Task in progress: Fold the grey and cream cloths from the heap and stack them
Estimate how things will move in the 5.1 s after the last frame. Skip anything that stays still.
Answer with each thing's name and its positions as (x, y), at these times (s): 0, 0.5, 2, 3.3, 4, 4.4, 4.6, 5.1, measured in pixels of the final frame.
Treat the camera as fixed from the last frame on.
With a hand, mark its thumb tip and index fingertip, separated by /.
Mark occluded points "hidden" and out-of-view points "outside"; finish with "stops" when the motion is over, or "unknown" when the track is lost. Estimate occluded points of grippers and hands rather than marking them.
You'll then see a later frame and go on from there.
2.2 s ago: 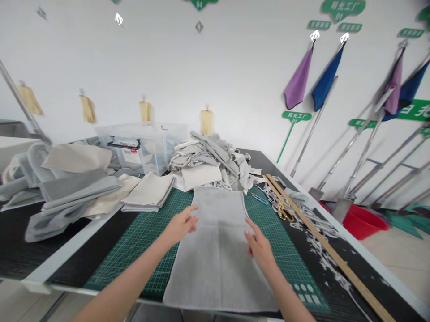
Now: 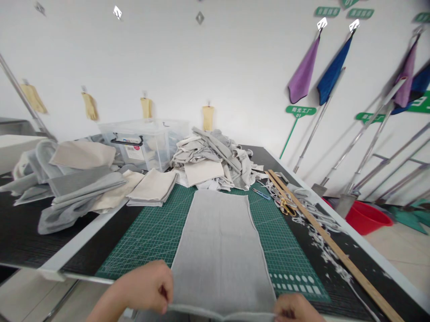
grey cloth: (221, 250) (220, 258) (221, 229) (223, 230) (218, 238) (220, 236) (221, 247) (224, 243)
left hand: (168, 309)/(171, 309) (159, 303)/(166, 300) (194, 202)/(191, 201) (191, 216)/(193, 214) (180, 239)/(189, 235) (180, 261)/(184, 268) (182, 286)/(186, 288) (198, 238)/(199, 239)

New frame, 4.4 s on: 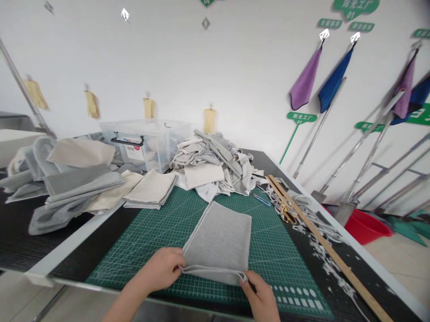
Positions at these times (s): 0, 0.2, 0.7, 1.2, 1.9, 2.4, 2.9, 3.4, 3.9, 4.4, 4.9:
grey cloth: (220, 243) (220, 255) (223, 252) (218, 240) (218, 252) (221, 256) (216, 251) (220, 249) (216, 242) (217, 246) (215, 247)
left hand: (177, 269)/(180, 277) (178, 297)/(182, 300) (197, 245)/(197, 246) (191, 206)/(194, 204) (229, 215)/(221, 206) (245, 217)/(247, 215) (210, 230)/(215, 228) (194, 278)/(210, 254) (185, 258)/(201, 250) (185, 242)/(192, 241) (192, 234)/(191, 234)
right hand: (242, 278)/(238, 278) (247, 282)/(247, 293) (253, 255)/(261, 267) (242, 233)/(241, 225) (235, 252)/(230, 240) (236, 245)/(234, 230) (292, 239)/(292, 233) (258, 258)/(252, 247) (241, 260)/(234, 256) (254, 250)/(248, 249) (237, 230)/(234, 228)

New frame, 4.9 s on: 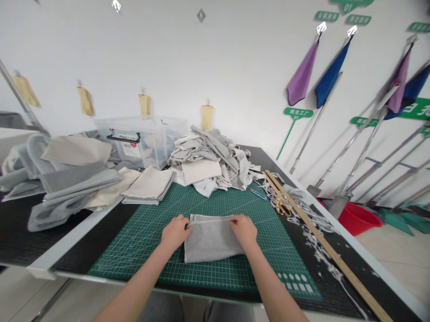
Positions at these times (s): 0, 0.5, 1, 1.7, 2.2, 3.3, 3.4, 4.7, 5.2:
grey cloth: (212, 239) (213, 240) (218, 239) (224, 238) (218, 238) (216, 233) (215, 230) (207, 228) (203, 232)
left hand: (191, 227)/(189, 227) (196, 228)/(198, 214) (204, 243)/(207, 243) (201, 222)/(203, 218) (197, 220)/(197, 216) (205, 252)/(215, 245) (200, 236)/(207, 233) (215, 273)/(217, 262) (186, 232)/(186, 238)
right hand: (234, 222)/(231, 220) (231, 223)/(229, 224) (240, 245)/(238, 247) (254, 222)/(252, 225) (239, 227)/(240, 227) (215, 255)/(214, 261) (218, 252)/(215, 259) (236, 253)/(237, 252) (213, 270)/(208, 255)

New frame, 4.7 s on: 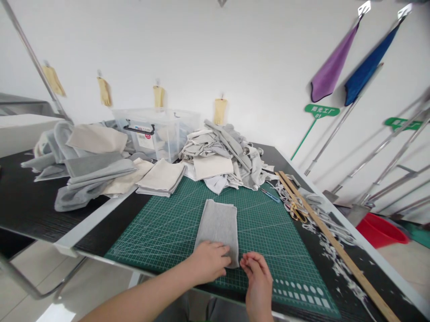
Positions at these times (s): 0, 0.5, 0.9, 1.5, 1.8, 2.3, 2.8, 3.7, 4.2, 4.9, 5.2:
grey cloth: (218, 227) (215, 231) (197, 229) (202, 231) (202, 231) (205, 241) (207, 243) (195, 234) (195, 237) (226, 249) (245, 238)
left hand: (225, 274)/(228, 263) (198, 229)/(197, 235) (152, 225)/(150, 221) (188, 203)/(192, 196) (186, 200)/(189, 197) (219, 218)/(228, 202) (223, 211)/(226, 213) (179, 207)/(177, 204) (157, 281)/(165, 277) (154, 259)/(153, 260) (189, 227)/(186, 221)
right hand: (249, 257)/(249, 256) (224, 271)/(219, 255) (225, 265)/(220, 256) (227, 212)/(225, 205) (229, 210)/(227, 210) (229, 214)/(228, 207) (229, 214)/(229, 208) (226, 240)/(222, 221) (245, 217)/(244, 224) (313, 211)/(313, 208) (283, 171)/(287, 160)

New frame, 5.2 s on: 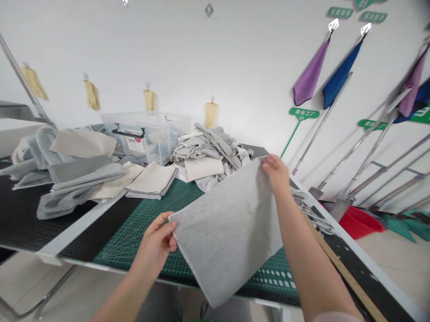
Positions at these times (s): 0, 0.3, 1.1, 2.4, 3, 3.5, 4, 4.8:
grey cloth: (230, 231) (237, 253) (244, 244) (237, 168) (221, 249) (224, 256) (219, 241) (219, 238)
left hand: (177, 223)/(175, 218) (191, 239)/(188, 229) (185, 241)/(188, 243) (204, 133)/(205, 130) (171, 298)/(174, 294) (189, 224)/(189, 225) (191, 211)/(192, 211) (192, 205)/(192, 204)
right hand: (264, 168)/(268, 159) (228, 227)/(225, 219) (237, 298)/(227, 284) (283, 152)/(281, 150) (279, 286)/(276, 286) (272, 247)/(268, 245) (246, 219)/(246, 221) (248, 217)/(249, 220)

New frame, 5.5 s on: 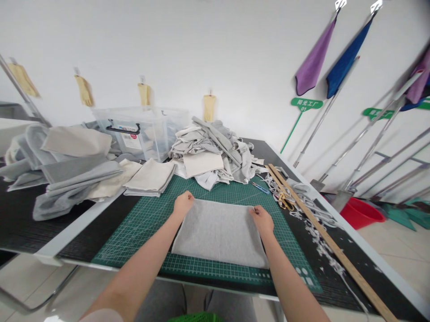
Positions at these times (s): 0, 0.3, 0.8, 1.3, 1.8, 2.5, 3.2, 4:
left hand: (192, 198)/(193, 199) (192, 200)/(190, 196) (191, 200)/(190, 201) (187, 203)/(190, 195) (189, 202)/(190, 196) (188, 200)/(191, 199) (185, 199)/(186, 198) (185, 233)/(187, 230)
right hand: (252, 210)/(252, 211) (252, 211)/(255, 203) (252, 210)/(251, 211) (253, 211)/(251, 209) (252, 213)/(249, 212) (250, 207)/(249, 213) (256, 213)/(252, 211) (246, 245)/(243, 242)

